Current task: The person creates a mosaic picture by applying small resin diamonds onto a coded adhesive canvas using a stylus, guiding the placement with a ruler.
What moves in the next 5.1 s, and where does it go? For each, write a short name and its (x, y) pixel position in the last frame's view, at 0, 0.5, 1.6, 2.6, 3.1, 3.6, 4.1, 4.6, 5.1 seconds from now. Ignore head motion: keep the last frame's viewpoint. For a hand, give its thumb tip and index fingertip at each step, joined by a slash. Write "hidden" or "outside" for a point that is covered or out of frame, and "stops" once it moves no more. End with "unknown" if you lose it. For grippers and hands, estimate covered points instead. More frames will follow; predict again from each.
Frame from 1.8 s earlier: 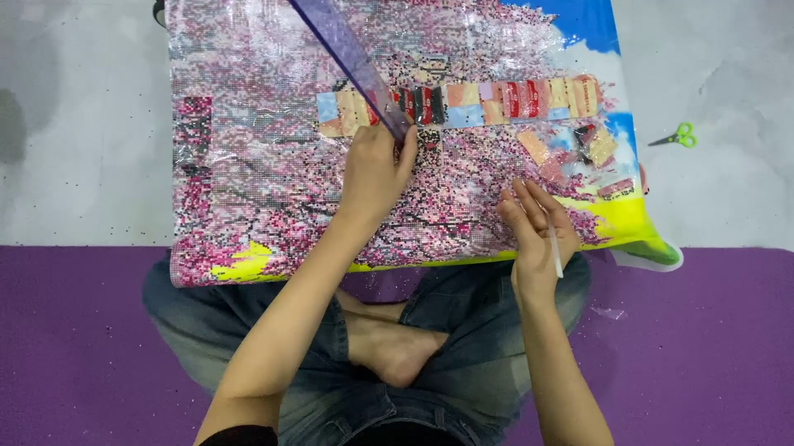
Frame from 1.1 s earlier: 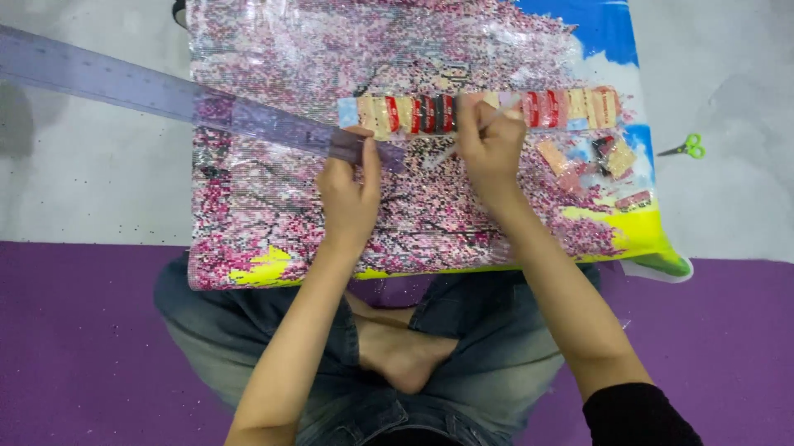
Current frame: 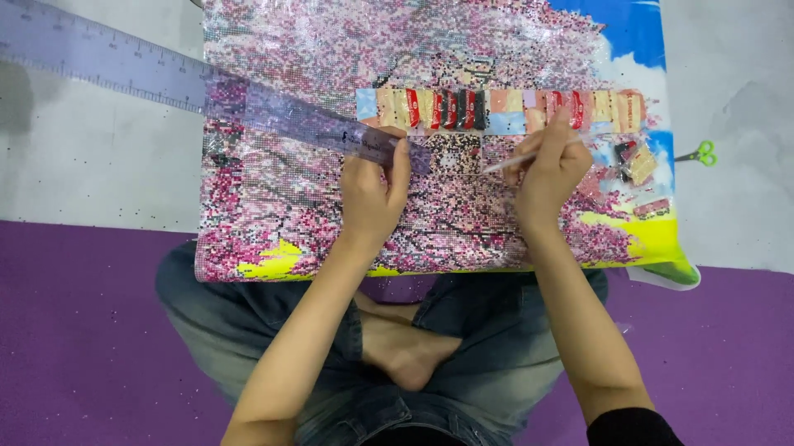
translucent purple ruler: (211, 92) (272, 73) (338, 77) (280, 82) (300, 62) (305, 67) (284, 71) (288, 103) (262, 126)
white diamond painting stylus: (531, 155) (497, 165) (503, 163) (548, 127) (515, 127) (495, 132) (535, 132) (534, 171) (501, 192)
left hand: (404, 143)/(409, 141) (424, 167)/(429, 159) (438, 169)/(439, 168) (427, 160)/(432, 157) (427, 135)/(432, 127) (430, 135)/(435, 126) (429, 134)/(435, 129) (437, 182)/(440, 172) (422, 182)/(429, 176)
right hand: (567, 118)/(523, 152) (507, 132)/(476, 171) (508, 133)/(478, 172) (564, 97)/(521, 131) (513, 98)/(482, 139) (493, 102)/(472, 146) (551, 99)/(512, 134) (524, 146)/(491, 182) (481, 164)/(486, 198)

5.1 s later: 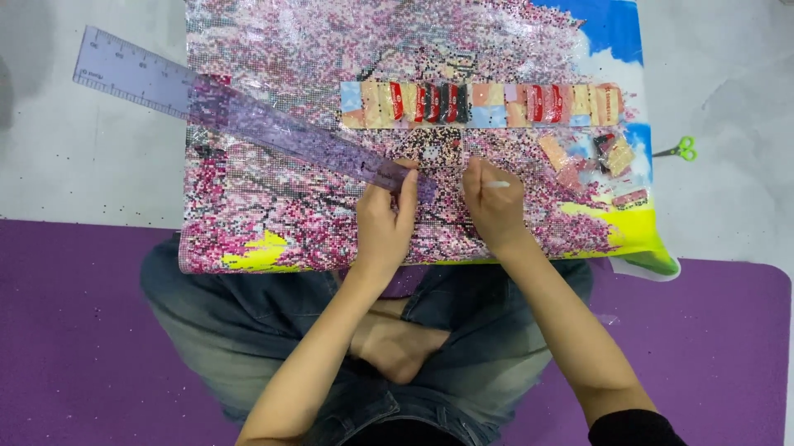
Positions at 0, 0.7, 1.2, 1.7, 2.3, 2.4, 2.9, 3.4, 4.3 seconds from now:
translucent purple ruler: (254, 121) (202, 207) (144, 361) (124, 410) (130, 393) (132, 382) (132, 366) (132, 373) (141, 373)
white diamond painting stylus: (489, 185) (561, 217) (583, 318) (518, 231) (509, 239) (532, 207) hidden hidden hidden
left hand: (411, 174)/(418, 169) (373, 203)/(383, 194) (312, 318)/(315, 303) (331, 336)/(335, 332) (318, 335)/(322, 325) (316, 334)/(321, 326) (309, 317)/(311, 304) (308, 319)/(311, 307) (316, 325)/(319, 312)
right hand: (468, 158)/(475, 192) (545, 176)/(527, 169) (565, 298)/(575, 287) (494, 212)/(495, 198) (488, 205)/(480, 179) (502, 177)/(532, 132) (463, 163)/(532, 74) (459, 160)/(526, 70) (453, 165)/(518, 77)

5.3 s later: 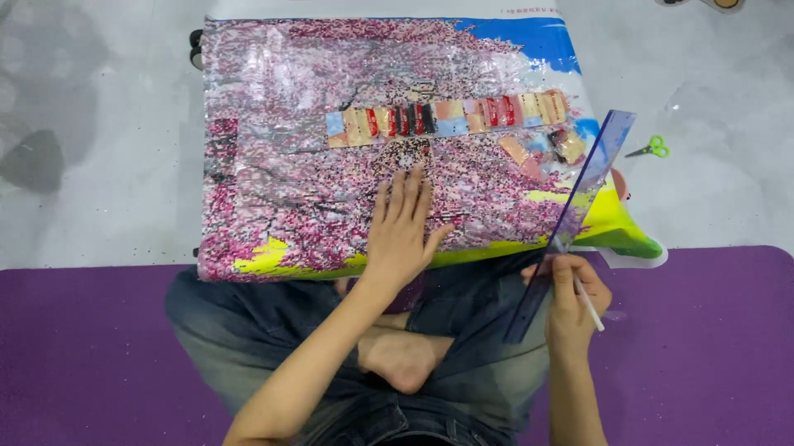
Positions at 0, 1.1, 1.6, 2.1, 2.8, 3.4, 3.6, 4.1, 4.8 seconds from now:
translucent purple ruler: (569, 223) (544, 223) (545, 222) (541, 225) (538, 229) (407, 139) (299, 110) (270, 98) (290, 99)
white diamond painting stylus: (582, 291) (562, 289) (563, 291) (561, 290) (559, 291) (480, 213) (473, 157) (442, 132) (443, 129)
left hand: (455, 225)/(428, 183) (449, 228)/(425, 192) (440, 229)/(416, 190) (467, 217)/(444, 180) (472, 222)/(436, 185) (422, 239)/(433, 242) (373, 165)/(372, 156) (370, 144)/(363, 142) (373, 147)/(367, 142)
right hand: (563, 255)/(546, 265) (541, 252)/(525, 267) (543, 255)/(526, 267) (542, 257)/(526, 266) (539, 259)/(523, 265) (506, 200)/(455, 169) (467, 119)/(448, 118) (418, 112)/(421, 150) (423, 112)/(425, 149)

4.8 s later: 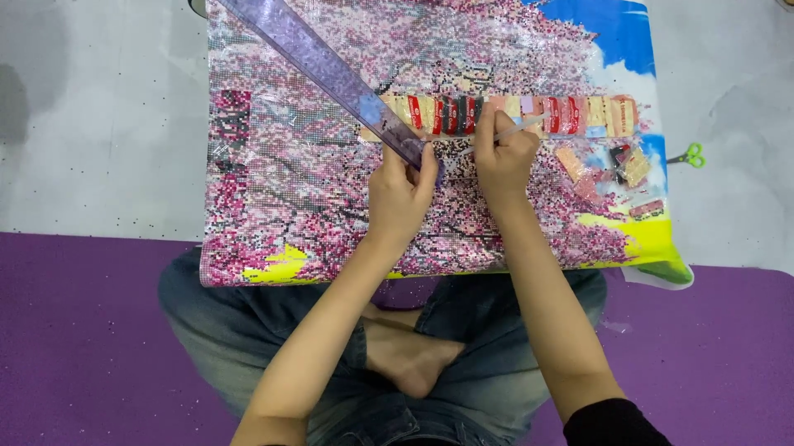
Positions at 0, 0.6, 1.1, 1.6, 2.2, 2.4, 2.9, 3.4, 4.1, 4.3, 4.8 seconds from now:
translucent purple ruler: (328, 72) (355, 84) (355, 80) (365, 81) (368, 84) (436, 103) (490, 111) (500, 98) stops
white diamond painting stylus: (511, 130) (546, 166) (529, 170) (530, 169) (518, 174) (555, 169) (542, 152) (504, 126) (500, 132) stops
left hand: (429, 147)/(420, 141) (470, 174)/(459, 176) (467, 175)/(458, 178) (469, 177)/(459, 179) (465, 177)/(462, 173) (471, 184)/(468, 188) (484, 198)/(472, 184) stops
right hand: (490, 105)/(482, 150) (519, 145)/(502, 183) (503, 150)/(500, 193) (505, 149)/(496, 190) (488, 156)/(491, 193) (534, 146)/(509, 183) (544, 120)/(516, 149) (474, 106)/(477, 149) (477, 104)/(480, 151) (473, 107)/(473, 156) (476, 103)/(472, 149)

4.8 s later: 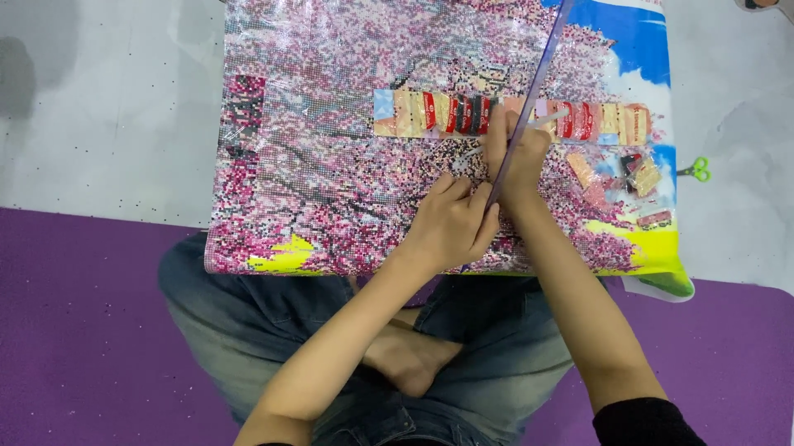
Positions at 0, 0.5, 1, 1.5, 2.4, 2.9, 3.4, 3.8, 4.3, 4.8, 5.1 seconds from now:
translucent purple ruler: (528, 105) (373, 83) (364, 86) (371, 78) (392, 76) (405, 82) (388, 81) (338, 73) (361, 60) (322, 75) (296, 98)
white diamond painting stylus: (519, 133) (558, 154) (546, 176) (552, 176) (546, 178) (537, 176) (546, 176) (570, 176) (592, 175) (535, 133) (524, 134)
left hand: (497, 204)/(488, 188) (463, 170)/(463, 167) (483, 169)/(473, 175) (475, 171)/(474, 163) (476, 170)/(473, 169) (476, 169)/(473, 168) (469, 170)/(473, 162) (451, 156)/(456, 151) (470, 134)/(466, 128) (450, 133)/(451, 128) (440, 130)/(441, 121)
right hand: (498, 107)/(491, 152) (559, 120)/(535, 157) (524, 150)/(516, 193) (532, 148)/(517, 190) (532, 149)/(517, 191) (525, 148)/(523, 191) (529, 148)/(520, 191) (546, 149)/(526, 187) (566, 147)/(536, 180) (518, 101)/(503, 140) (505, 112)/(499, 157)

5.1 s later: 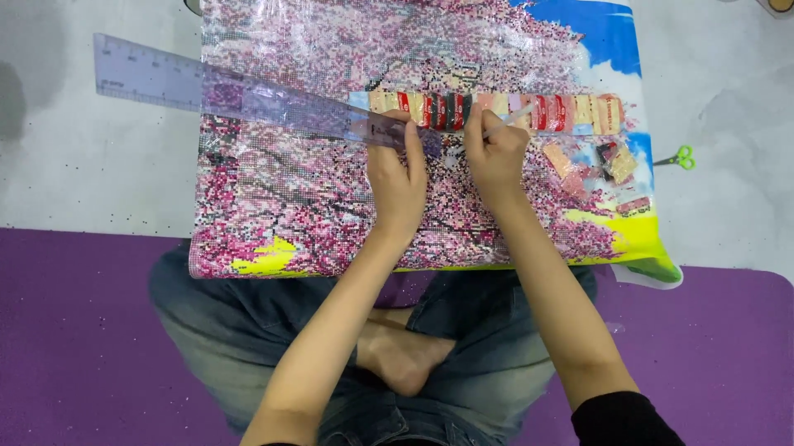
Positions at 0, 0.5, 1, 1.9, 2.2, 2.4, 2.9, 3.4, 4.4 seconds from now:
translucent purple ruler: (267, 102) (260, 109) (263, 105) (401, 72) (407, 74) (408, 76) (404, 75) (406, 76) (416, 80)
white diamond painting stylus: (496, 128) (495, 128) (482, 127) (542, 155) (535, 158) (521, 150) (522, 150) (521, 152) (487, 150)
left hand: (410, 127)/(411, 118) (409, 126)/(408, 116) (410, 124)/(410, 113) (475, 153)/(464, 163) (466, 152)/(469, 152) (465, 152)/(468, 149) (461, 153)/(467, 146) (462, 152)/(463, 152) (460, 156)/(461, 150)
right hand: (476, 107)/(474, 151) (479, 101)/(473, 145) (467, 107)/(466, 148) (512, 139)/(498, 182) (503, 142)/(498, 183) (494, 141)/(496, 180) (497, 137)/(492, 179) (499, 140)/(491, 177) (468, 146)/(474, 169)

